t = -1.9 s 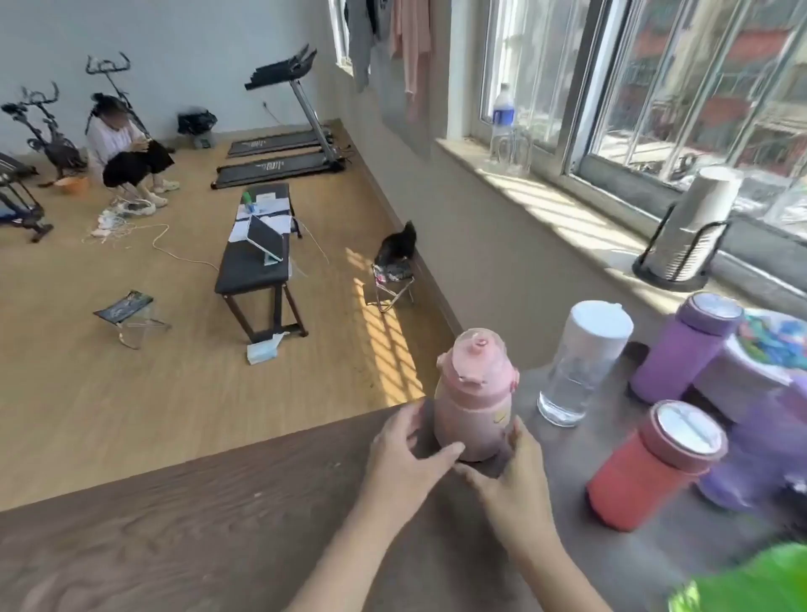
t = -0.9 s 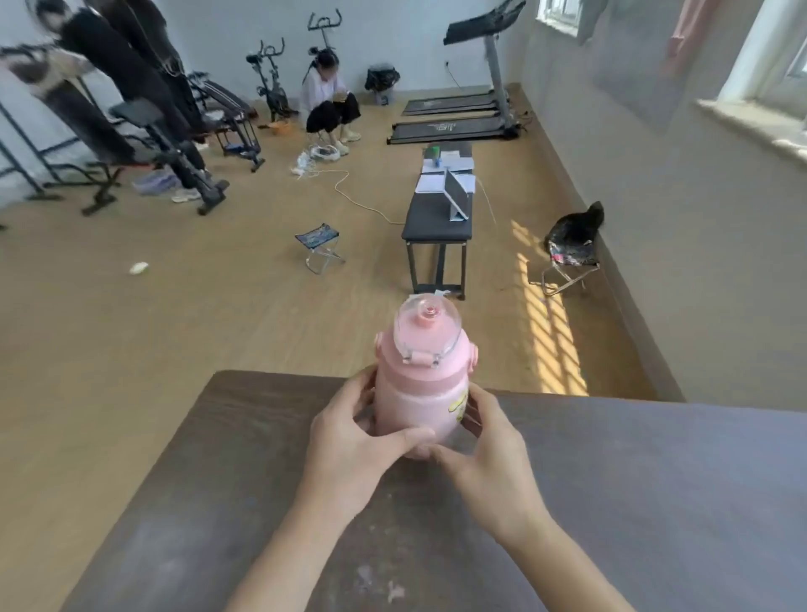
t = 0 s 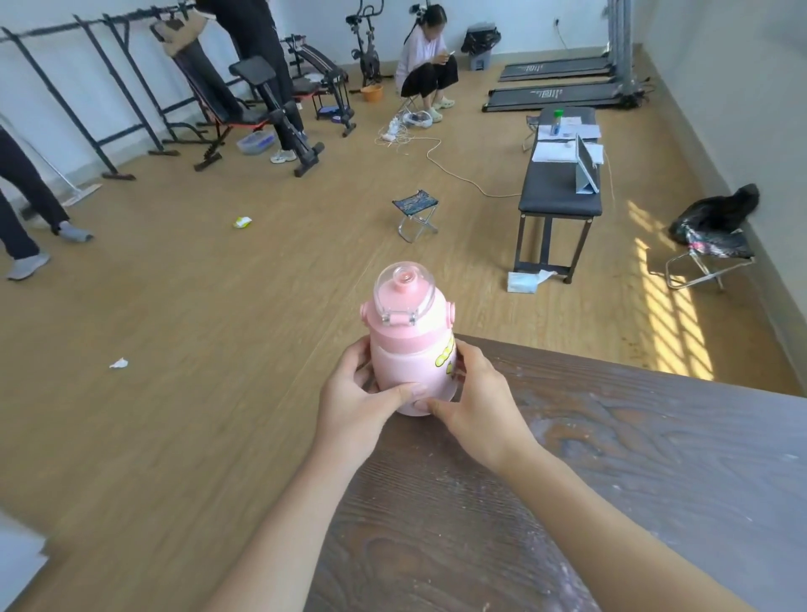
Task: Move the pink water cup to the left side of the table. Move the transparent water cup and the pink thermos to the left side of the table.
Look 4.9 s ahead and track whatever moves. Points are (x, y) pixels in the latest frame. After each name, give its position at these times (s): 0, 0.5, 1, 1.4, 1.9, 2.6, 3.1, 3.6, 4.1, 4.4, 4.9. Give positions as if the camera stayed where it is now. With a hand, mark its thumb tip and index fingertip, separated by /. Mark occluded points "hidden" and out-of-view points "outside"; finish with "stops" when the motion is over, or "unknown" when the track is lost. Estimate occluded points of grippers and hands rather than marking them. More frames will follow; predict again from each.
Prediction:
transparent water cup with white lid: outside outside outside outside outside (751, 471) (285, 584) (267, 600) outside stops
pink thermos with steel top: hidden hidden hidden hidden hidden outside (409, 465) (361, 455) (368, 449) (369, 456) (369, 456)
left hand: (415, 400)/(384, 345) (427, 422)/(388, 390) outside outside outside outside/(744, 490) outside/(283, 598) outside outside outside outside
right hand: (423, 403)/(444, 354) (509, 418)/(547, 349) outside outside outside outside (386, 545)/(419, 481) (348, 527)/(385, 464) (359, 529)/(394, 457) (462, 569)/(503, 479) outside

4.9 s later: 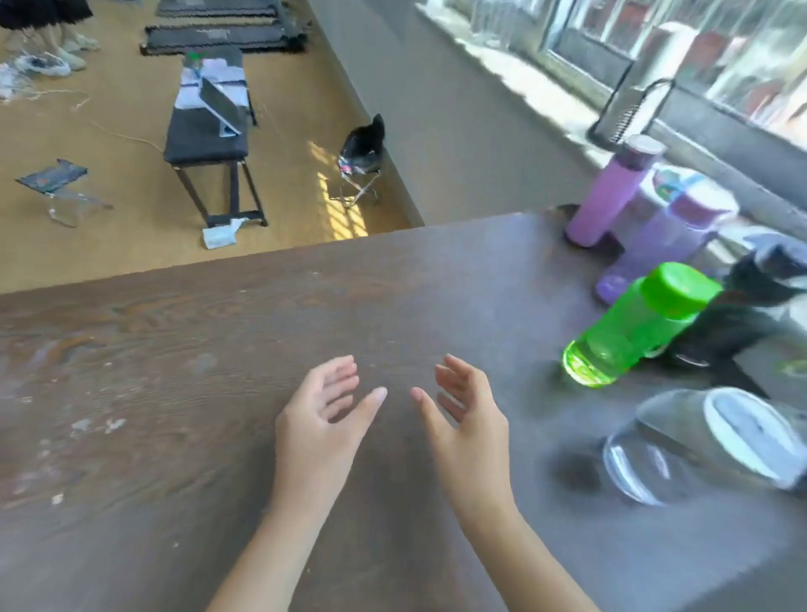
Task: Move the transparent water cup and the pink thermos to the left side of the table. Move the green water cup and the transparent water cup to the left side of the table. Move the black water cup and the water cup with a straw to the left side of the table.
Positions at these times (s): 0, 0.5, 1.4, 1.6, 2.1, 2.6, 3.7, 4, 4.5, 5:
green water cup: (637, 326) (635, 327) (265, 387) (52, 488) outside outside outside stops
transparent water cup with grey handle: (700, 445) (671, 450) (423, 329) (260, 300) outside outside outside stops
left hand: (381, 397)/(358, 362) (626, 389)/(600, 330) (309, 441)/(266, 402) (134, 536)/(59, 504) outside outside outside outside (420, 327)/(384, 286) (717, 354)/(679, 297)
right hand: (414, 393)/(442, 360) (631, 485)/(664, 534) (375, 384)/(414, 340) (204, 368)/(253, 311) outside outside outside/(42, 311) (64, 352)/(129, 292) (432, 294)/(465, 268) (679, 403)/(692, 399)

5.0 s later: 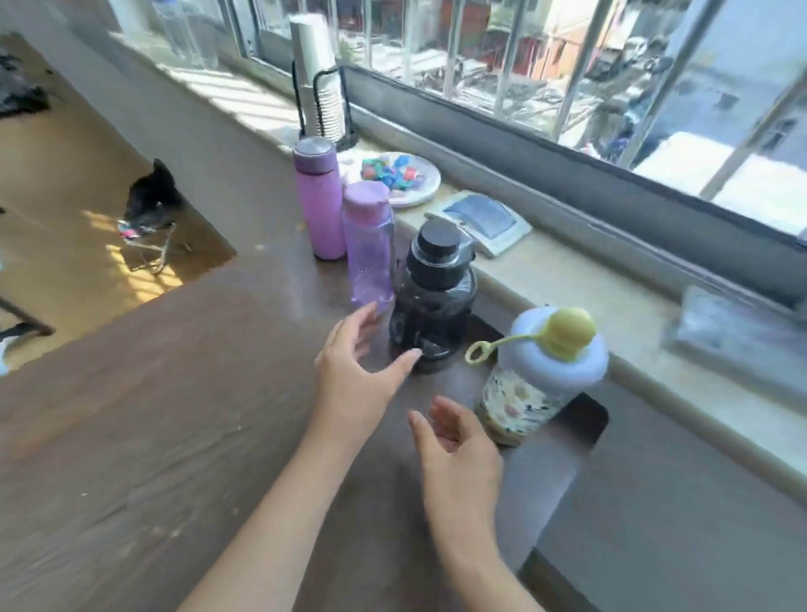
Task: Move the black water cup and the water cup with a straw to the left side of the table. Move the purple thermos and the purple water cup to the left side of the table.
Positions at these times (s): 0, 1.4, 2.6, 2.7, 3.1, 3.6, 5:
black water cup: (434, 294) outside outside outside outside outside hidden
patterned straw cup with blue and yellow lid: (538, 375) (154, 387) outside outside outside outside hidden
purple thermos with steel top: (322, 199) (322, 199) (322, 199) (322, 199) (322, 199) (322, 199) (269, 206)
translucent purple water cup: (371, 244) (371, 244) hidden hidden hidden hidden (342, 220)
left hand: (420, 353)/(378, 303) outside unknown
right hand: (412, 416)/(430, 400) (1, 528)/(57, 463) outside outside outside outside (325, 275)/(347, 250)

